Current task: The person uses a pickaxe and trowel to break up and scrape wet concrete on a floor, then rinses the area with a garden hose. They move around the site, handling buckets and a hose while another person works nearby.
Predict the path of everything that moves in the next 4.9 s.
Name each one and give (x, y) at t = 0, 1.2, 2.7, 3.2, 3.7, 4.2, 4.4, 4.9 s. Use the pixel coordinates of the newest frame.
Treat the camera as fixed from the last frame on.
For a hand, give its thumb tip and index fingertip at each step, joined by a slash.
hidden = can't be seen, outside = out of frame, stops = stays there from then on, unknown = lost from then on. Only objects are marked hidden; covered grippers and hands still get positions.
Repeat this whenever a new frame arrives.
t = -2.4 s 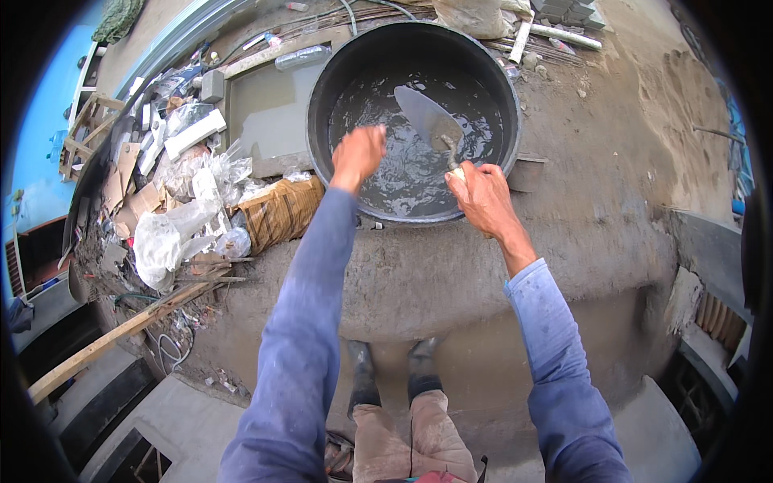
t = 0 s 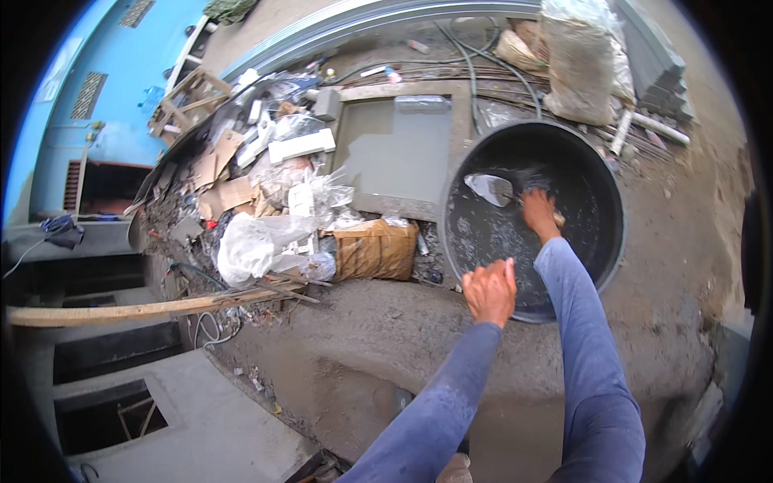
left hand: (510, 263)/(503, 274) (446, 375)/(441, 361) outside/(437, 478) outside outside outside outside (288, 475)/(292, 474)
right hand: (526, 204)/(527, 196) outside outside outside outside (411, 474)/(412, 469) (381, 453)/(385, 447) (241, 388)/(246, 386)

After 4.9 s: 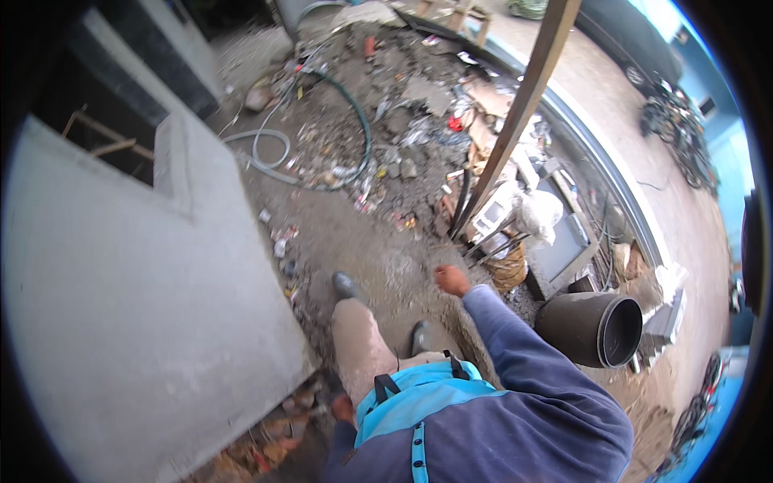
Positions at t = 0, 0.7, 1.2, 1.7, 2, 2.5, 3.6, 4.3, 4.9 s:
pale cement-stained bucket: (260, 95) (260, 95) (260, 95) (260, 95) (260, 95) (260, 95) (256, 98) (239, 102) (196, 120)
left hand: (346, 391)/(343, 391) (225, 266)/(229, 267) (265, 272)/(265, 273) (232, 191)/(236, 194) (233, 184)/(236, 188) (213, 139)/(215, 140) (219, 118)/(222, 121) (217, 111)/(220, 113) (231, 98)/(234, 99)
right hand: (437, 280)/(436, 281) (399, 231)/(399, 236) (363, 208)/(365, 214) (333, 138)/(336, 142) (322, 126)/(324, 129) (301, 117)/(305, 120) (252, 87)/(256, 86) (234, 91)/(236, 91) (191, 114)/(191, 115)

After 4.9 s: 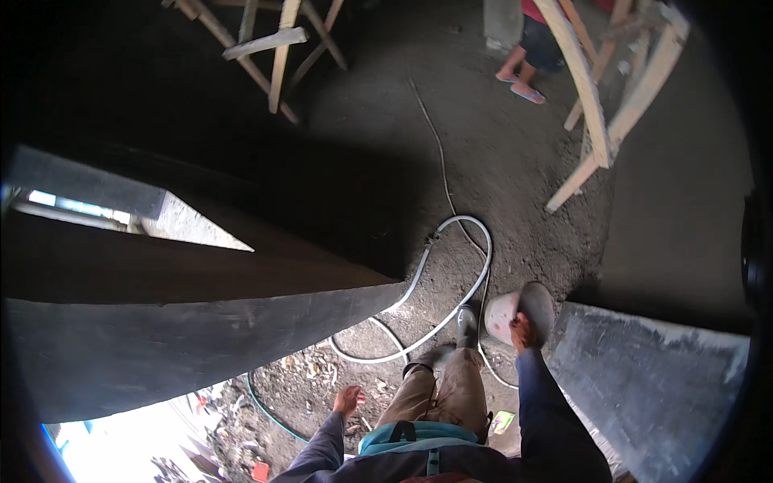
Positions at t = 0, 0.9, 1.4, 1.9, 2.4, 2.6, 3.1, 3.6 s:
green and grey garden hose: (258, 403) (258, 403) (258, 403) (258, 403) (258, 403) (258, 403) (255, 417) (249, 430)
clear plastic bottle with red label: (373, 459) (373, 459) (373, 459) (373, 459) (373, 459) (373, 459) (371, 443) hidden
left hand: (360, 387)/(361, 387) (399, 401)/(404, 400) (406, 387)/(409, 388) (437, 435)/(442, 430) (398, 450)/(405, 450) (369, 455)/(368, 463) (361, 445)/(363, 450) (354, 455)/(355, 456)
right hand: (511, 320)/(514, 319) (486, 317)/(490, 316) (534, 292)/(532, 291) (453, 266)/(454, 264) (436, 349)/(443, 351) (438, 363)/(447, 360) (426, 380)/(433, 378) (400, 413)/(407, 408)

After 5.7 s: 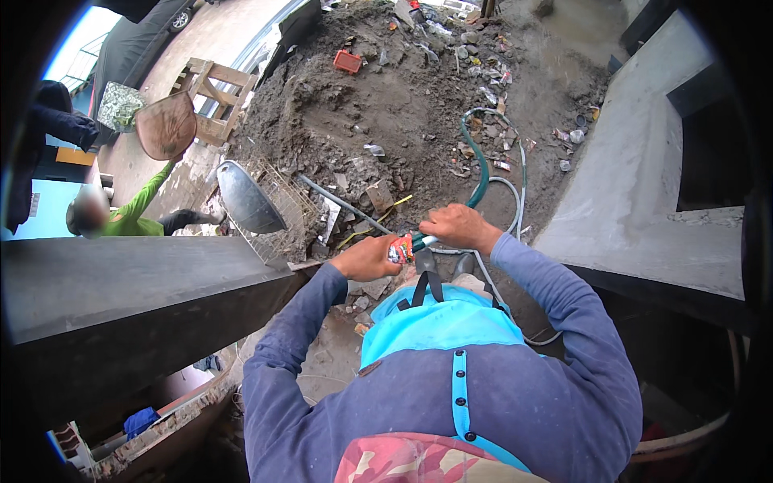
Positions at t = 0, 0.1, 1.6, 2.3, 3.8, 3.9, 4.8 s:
green and grey garden hose: (483, 175) (483, 180) (538, 172) (527, 206) (491, 201) (489, 200) (499, 224)
clear plastic bottle with red label: (399, 251) (399, 259) (339, 270) (354, 237) (368, 261) (367, 265) (360, 277)
left hand: (397, 270)/(398, 252) (398, 273)/(401, 257) (349, 282)/(339, 272) (363, 250)/(360, 234) (381, 266)/(369, 263) (380, 269)/(369, 266) (372, 280)/(360, 279)
right hand: (433, 234)/(434, 230) (434, 237)/(435, 233) (606, 123)/(608, 143) (604, 237)/(603, 239) (560, 239)/(564, 248) (558, 237)/(562, 246) (536, 227)/(543, 238)

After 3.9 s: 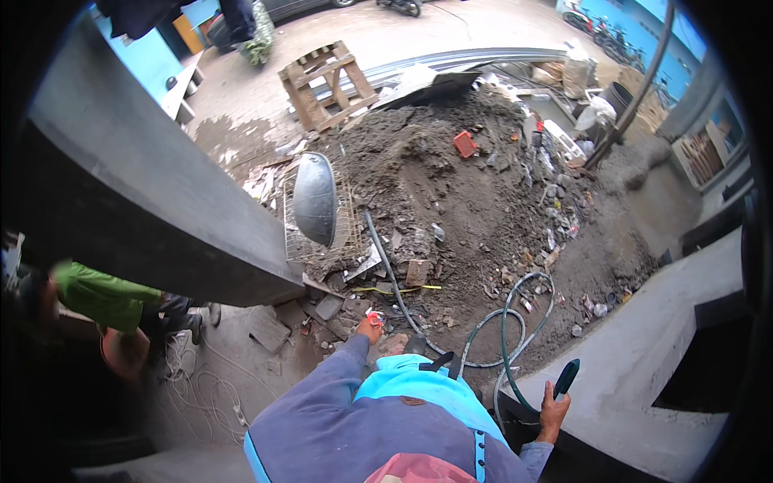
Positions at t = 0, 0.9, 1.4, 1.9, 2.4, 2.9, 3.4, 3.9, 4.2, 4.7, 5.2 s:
green and grey garden hose: (505, 326) (500, 349) (500, 356) (501, 352) (499, 351) (495, 335) (506, 280) (392, 288) (381, 304) (373, 337) (368, 366)
clear plastic bottle with red label: (374, 319) (362, 325) (346, 316) (275, 238) (315, 254) hidden hidden hidden hidden hidden hidden
left hand: (384, 330)/(375, 321) (372, 334)/(361, 326) (353, 314)/(337, 311) (283, 237)/(266, 240) (337, 264)/(318, 264) (467, 332)/(479, 314) (397, 224)/(407, 248) (143, 196)/(165, 200) (125, 223)/(152, 228) (139, 363)/(165, 369) (160, 448)/(183, 447)
right hand: (549, 385)/(547, 394) (536, 368)/(536, 380) (535, 376)/(534, 386) (536, 372)/(537, 383) (531, 368)/(535, 381) (494, 341)/(500, 343) (454, 310)/(460, 295) (477, 334)/(487, 328) (482, 350)/(490, 348) (496, 357)/(502, 349) (486, 367)/(490, 360)

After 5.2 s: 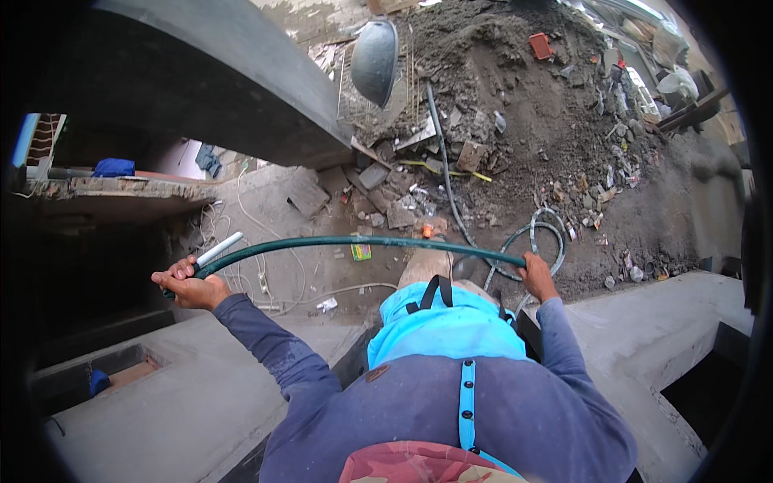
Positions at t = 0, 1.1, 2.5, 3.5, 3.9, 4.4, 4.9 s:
green and grey garden hose: (399, 242) (452, 220) (411, 28) (411, 28) (411, 28) (384, 20) outside
left hand: (151, 280)/(176, 281) (267, 190)/(263, 172) (233, 234)/(236, 237) (206, 165)/(210, 167) (220, 114)/(222, 118) (252, 80)/(253, 83) (258, 20)/(265, 20)
right hand: (519, 270)/(526, 263) (319, 196)/(323, 184) (283, 204)/(290, 212) (274, 75)/(279, 80) (352, 39)/(359, 41) (352, 15)/(355, 16) outside

